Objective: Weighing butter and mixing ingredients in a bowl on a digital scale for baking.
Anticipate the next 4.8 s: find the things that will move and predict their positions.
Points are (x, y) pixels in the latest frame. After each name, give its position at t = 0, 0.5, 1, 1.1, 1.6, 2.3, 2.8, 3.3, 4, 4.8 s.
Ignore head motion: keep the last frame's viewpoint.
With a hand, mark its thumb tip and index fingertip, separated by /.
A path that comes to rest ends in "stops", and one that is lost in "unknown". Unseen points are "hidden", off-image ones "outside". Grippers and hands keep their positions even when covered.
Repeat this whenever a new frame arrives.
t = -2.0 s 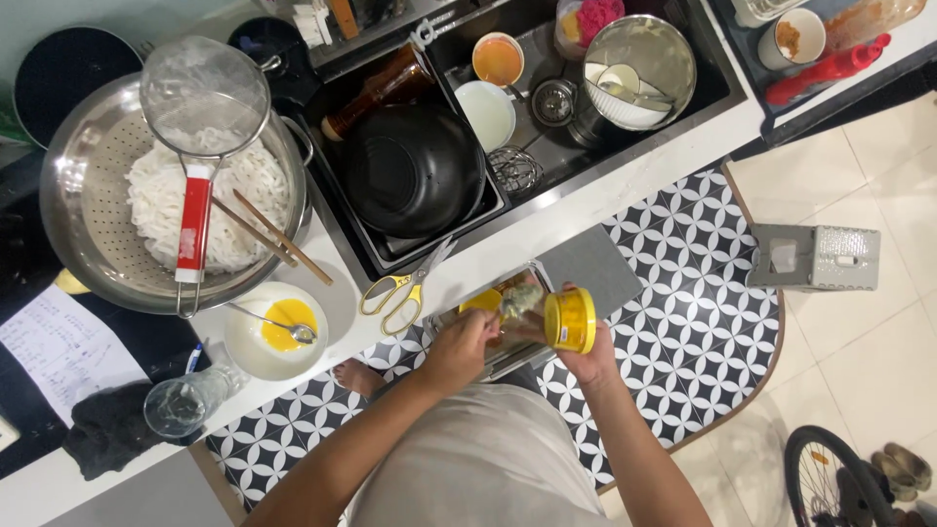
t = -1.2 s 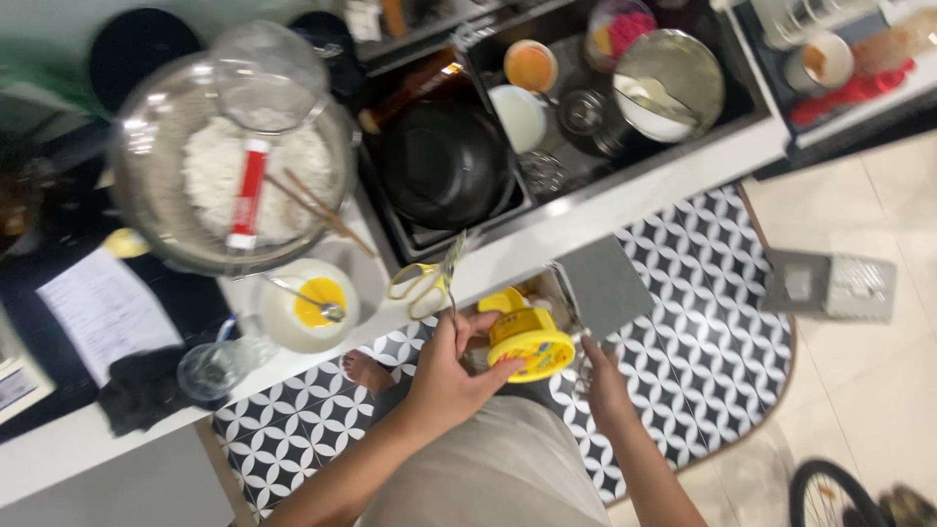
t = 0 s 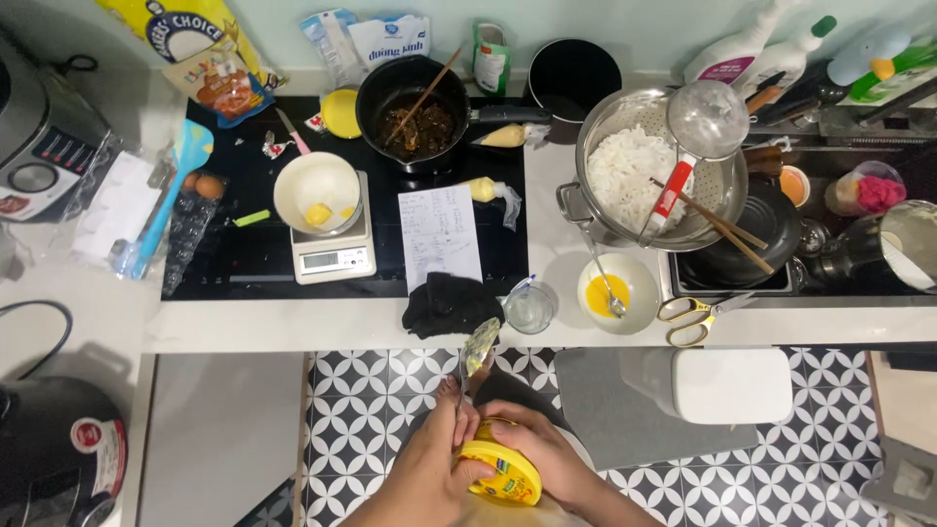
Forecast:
yellow butter tub: (498, 451) (476, 380) (497, 295) (514, 291) (446, 387) (507, 205) (543, 195) (561, 209) (462, 192) (481, 189)
round yellow tub lid: (499, 474) (477, 391) (437, 329) (426, 308) (409, 286) stops
butter-smeared metal spoon: (473, 363) (439, 313) (398, 257) (413, 253) (395, 245) (309, 233) (162, 181) (222, 194) (274, 206) (270, 216)
left hand: (493, 468)/(461, 379) (467, 384)/(434, 363) (429, 338)/(398, 313) (419, 312)/(395, 296) (406, 291)/(380, 296) (313, 275)/(331, 293) (164, 309)/(167, 360) unknown
right hand: (499, 426)/(478, 420) (478, 345)/(454, 349) (522, 270)/(494, 269) (543, 263)/(505, 260) (430, 374)/(414, 356) (553, 224)/(494, 181) (592, 230)/(528, 167) (606, 246)/(536, 186) (422, 235)/(467, 145) (437, 223)/(493, 157)

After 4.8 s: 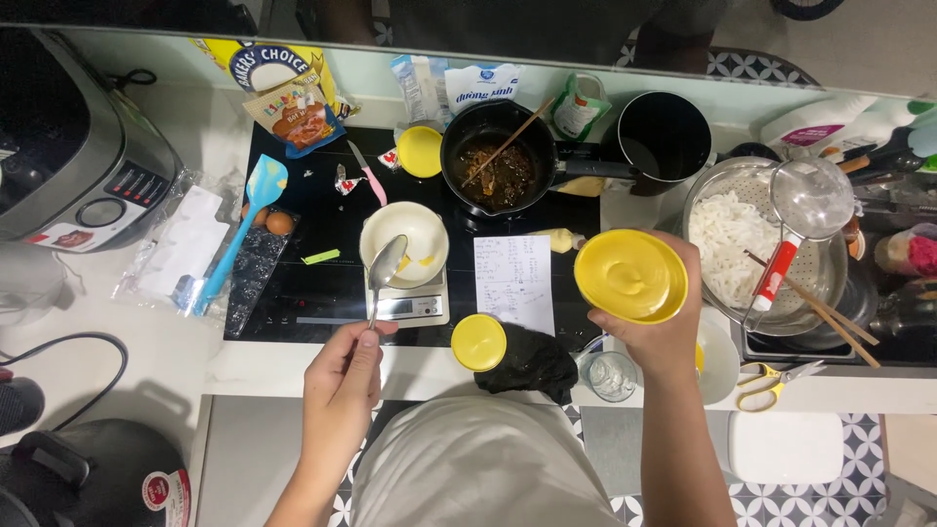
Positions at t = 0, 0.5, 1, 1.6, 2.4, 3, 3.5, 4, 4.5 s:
yellow butter tub: (630, 277) (584, 275) (522, 294) (506, 297) (558, 294) (572, 320) (572, 320) (572, 320) (571, 293)
butter-smeared metal spoon: (379, 283) (392, 284) (497, 318) (498, 336) (369, 282) (359, 287) (371, 269) (379, 253) (344, 236)
left hand: (371, 335)/(394, 329) (370, 345)/(372, 319) (444, 403)/(457, 352) (456, 402)/(471, 358) (345, 318)/(355, 304) (335, 327)/(347, 311) (350, 322)/(359, 280) (360, 307)/(370, 264) (326, 286)/(326, 261)
right hand: (591, 316)/(646, 244) (542, 310)/(606, 234) (501, 322)/(532, 249) (495, 329)/(510, 255) (531, 307)/(550, 252) (402, 282)/(385, 252) (404, 289)/(395, 257) (491, 286)/(497, 220) (559, 324)/(584, 250)

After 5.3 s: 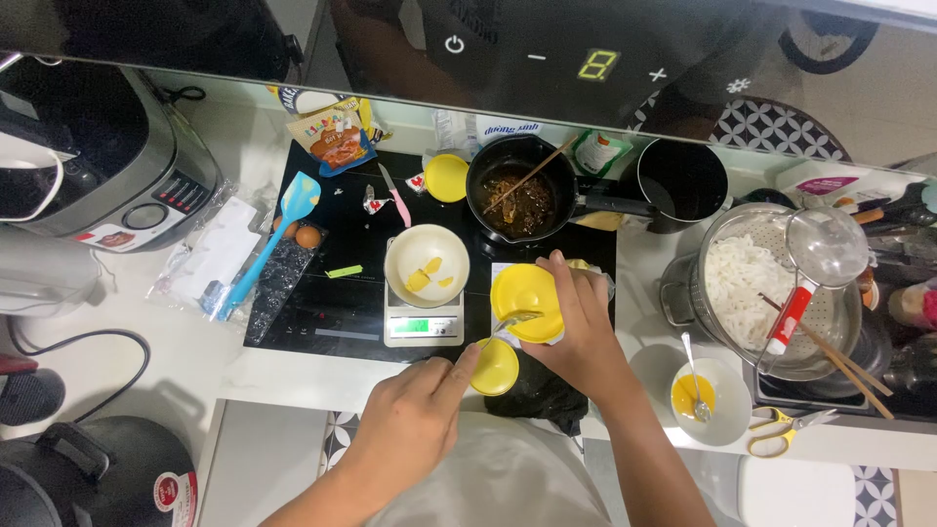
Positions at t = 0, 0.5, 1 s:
yellow butter tub: (527, 303) (537, 299) (617, 322)
butter-smeared metal spoon: (504, 324) (514, 339) (402, 289)
left hand: (446, 402)/(472, 347) (466, 367)/(486, 348) (375, 321)/(383, 309)

